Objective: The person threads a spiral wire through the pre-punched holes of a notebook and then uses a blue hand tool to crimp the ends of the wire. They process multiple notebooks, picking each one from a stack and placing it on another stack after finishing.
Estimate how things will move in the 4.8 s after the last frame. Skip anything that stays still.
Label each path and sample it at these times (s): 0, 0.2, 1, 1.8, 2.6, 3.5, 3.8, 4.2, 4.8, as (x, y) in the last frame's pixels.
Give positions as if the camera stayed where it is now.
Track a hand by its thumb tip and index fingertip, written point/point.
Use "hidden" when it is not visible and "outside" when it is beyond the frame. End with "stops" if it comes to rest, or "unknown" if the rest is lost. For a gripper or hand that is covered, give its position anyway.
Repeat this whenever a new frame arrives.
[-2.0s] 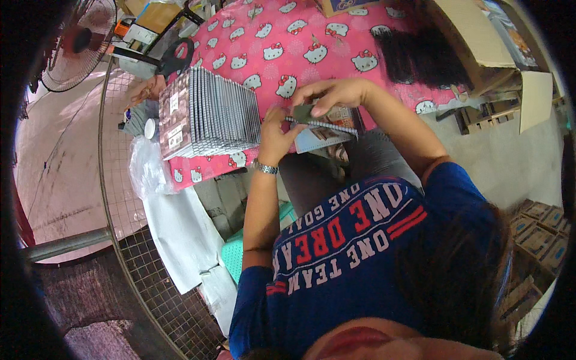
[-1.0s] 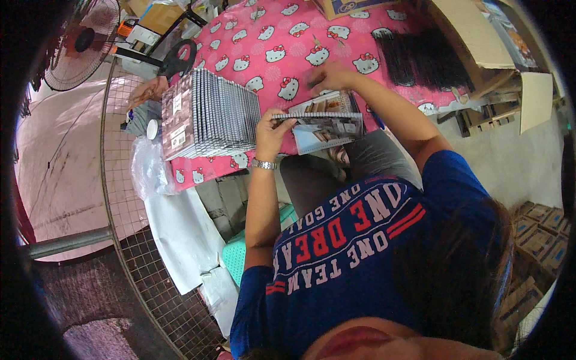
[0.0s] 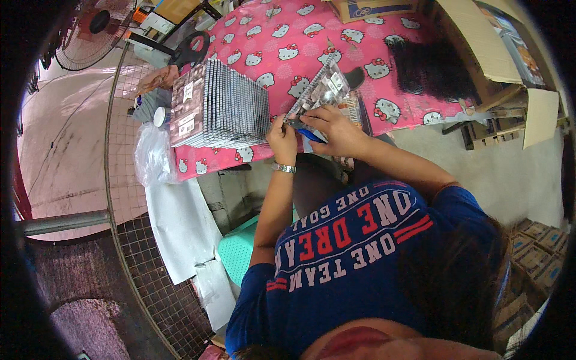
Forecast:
spiral notebook with picture cover: (320, 97) (321, 95) (185, 104) stops
spiral notebook with picture cover: (349, 112) (349, 112) (349, 112) (328, 119) (319, 113) (318, 112) (318, 112) (315, 111) (326, 121)
dark green rubber pad: (354, 77) (354, 77) (354, 77) (354, 77) (354, 77) (354, 77) (354, 77) (347, 78) (362, 108)
blue-handled pliers: (309, 132) (309, 131) (387, 117) stops
black spiral wire: (311, 88) (310, 88) (205, 101) stops
black spiral wire: hidden hidden hidden (410, 60) (373, 113) (373, 115) (372, 115) (371, 121) (371, 129)
left hand: (291, 120)/(286, 113) (292, 120)/(289, 113) (163, 136)/(158, 133) (341, 145)/(344, 126) (329, 110)/(323, 101) (340, 111)/(336, 100) (340, 115)/(341, 102) (341, 116)/(337, 105) (343, 128)/(331, 114)
right hand: (313, 144)/(305, 118) (314, 141)/(306, 122) (404, 66)/(411, 59) (409, 59)/(412, 56) (357, 107)/(348, 96) (354, 111)/(351, 97) (355, 112)/(352, 99) (341, 83)/(346, 71) (362, 120)/(344, 110)

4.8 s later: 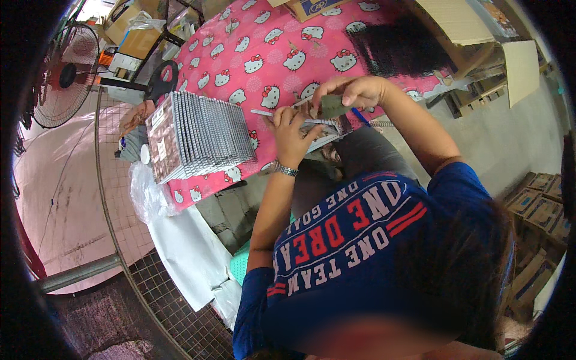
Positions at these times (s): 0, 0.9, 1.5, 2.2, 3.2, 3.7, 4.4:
spiral notebook with picture cover: (301, 125) (304, 127) (303, 128) (310, 132) (305, 126) (293, 103) (300, 101)
dark green rubber pad: (332, 106) (317, 113) (301, 110) (294, 112) (308, 80) (327, 72) (327, 72)
blue-handled pliers: (360, 115) (360, 115) (360, 115) (360, 115) (360, 115) (348, 109) (280, 143)
black spiral wire: (347, 124) (336, 126) (318, 122) (313, 123) (303, 116) (282, 94) (288, 95)
left hand: (320, 128)/(305, 117) (319, 131)/(302, 114) (304, 127)/(286, 116) (301, 127)/(284, 118) (277, 122)/(272, 117) (267, 126)/(262, 121) (273, 131)/(269, 121)
right hand: (335, 117)/(316, 111) (333, 122)/(312, 116) (314, 112)/(295, 109) (309, 119)/(291, 114) (314, 96)/(308, 80) (352, 116)/(352, 97) (296, 147)/(283, 130)

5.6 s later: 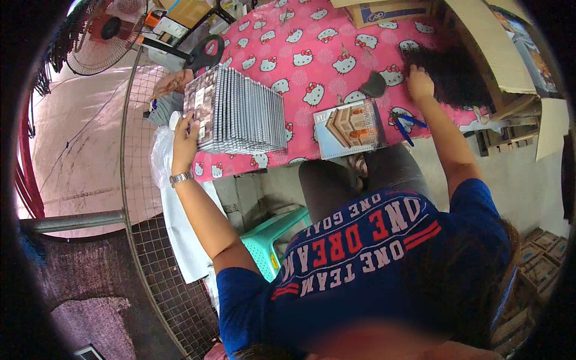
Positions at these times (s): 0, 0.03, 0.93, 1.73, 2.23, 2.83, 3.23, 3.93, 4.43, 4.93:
spiral notebook with picture cover: (347, 129) (347, 129) (346, 122) (335, 115) (334, 114) (336, 121) (344, 124) stops
dark green rubber pad: (373, 85) (373, 85) (373, 85) (373, 85) (373, 85) (360, 94) (373, 119) (380, 118) (367, 119) (355, 108)
black spiral wire: hidden hidden (410, 102) (389, 118) (389, 122) (387, 133) (385, 140) (392, 142) (382, 136) (370, 126)
left hand: (198, 123)/(193, 112) (197, 123)/(192, 113) (342, 140)/(347, 128) (354, 115)/(346, 107) (360, 117)/(360, 105) (351, 123)/(340, 109) (362, 135)/(352, 119) (362, 135)/(351, 120) (361, 134)/(349, 115) (347, 125)/(334, 111)
right hand: (407, 77)/(413, 68) (407, 76)/(413, 68) (403, 105)/(394, 89) (371, 116)/(366, 109) (371, 113)/(368, 98) (362, 98)/(354, 89) (376, 126)/(367, 120) (378, 124)/(362, 119) (374, 125)/(362, 118) (359, 111)/(348, 109)

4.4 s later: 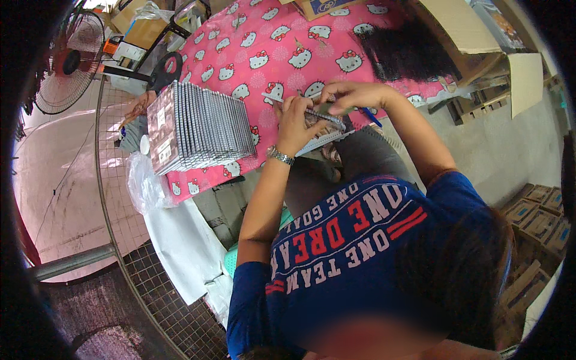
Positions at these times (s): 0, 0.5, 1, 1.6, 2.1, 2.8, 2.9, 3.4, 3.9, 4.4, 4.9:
spiral notebook with picture cover: (308, 118) (308, 119) (308, 129) (310, 128) (309, 125) (308, 107) (299, 107) (305, 105) (306, 103) (306, 101) (150, 127)
dark green rubber pad: (328, 108) (313, 99) (321, 108) (304, 102) (284, 105) (323, 81) stops
blue-handled pliers: (370, 114) (370, 114) (370, 114) (370, 114) (370, 114) (370, 114) (370, 114) (297, 142) (280, 145) (294, 148) (357, 104)
black spiral wire: (347, 122) (333, 115) (329, 124) (316, 121) (309, 117) (298, 94) (284, 97) (295, 98) (295, 96) (295, 94) (173, 114)
left hand: (326, 124)/(311, 108) (311, 119)/(296, 107) (313, 127)/(297, 115) (302, 124)/(287, 113) (288, 121)/(280, 111) (275, 116)/(270, 110) (268, 122)/(264, 118) (274, 124)/(270, 119) (278, 129)/(275, 119) (278, 126)/(273, 117) (135, 164)/(128, 164)
right hand: (336, 113)/(323, 108) (318, 101)/(308, 102) (319, 114)/(308, 112) (300, 107)/(295, 106) (289, 108)/(284, 108) (331, 76)/(333, 66) (348, 93)/(350, 79) (313, 144)/(301, 123) (296, 151)/(288, 134) (297, 141)/(290, 131) (362, 102)/(360, 92)

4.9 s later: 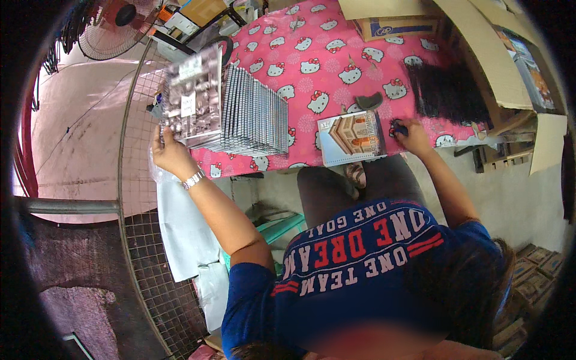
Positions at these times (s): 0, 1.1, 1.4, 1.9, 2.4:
spiral notebook with picture cover: (193, 97) (206, 102) stops
spiral notebook with picture cover: (349, 137) (349, 137) (349, 137) (375, 136) (377, 126)
blue-handled pliers: (400, 130) (411, 139) stops
black spiral wire: hidden (420, 85) (408, 107) (411, 113) (403, 122)
left hand: (168, 128)/(162, 126) (356, 159)/(358, 148) (355, 158)/(358, 147) (357, 159)/(360, 147) (342, 142)/(346, 135)
right hand: (398, 129)/(399, 119) (415, 80)/(416, 76) (402, 109)/(396, 104) (405, 117)/(401, 108) (388, 117)/(386, 110)

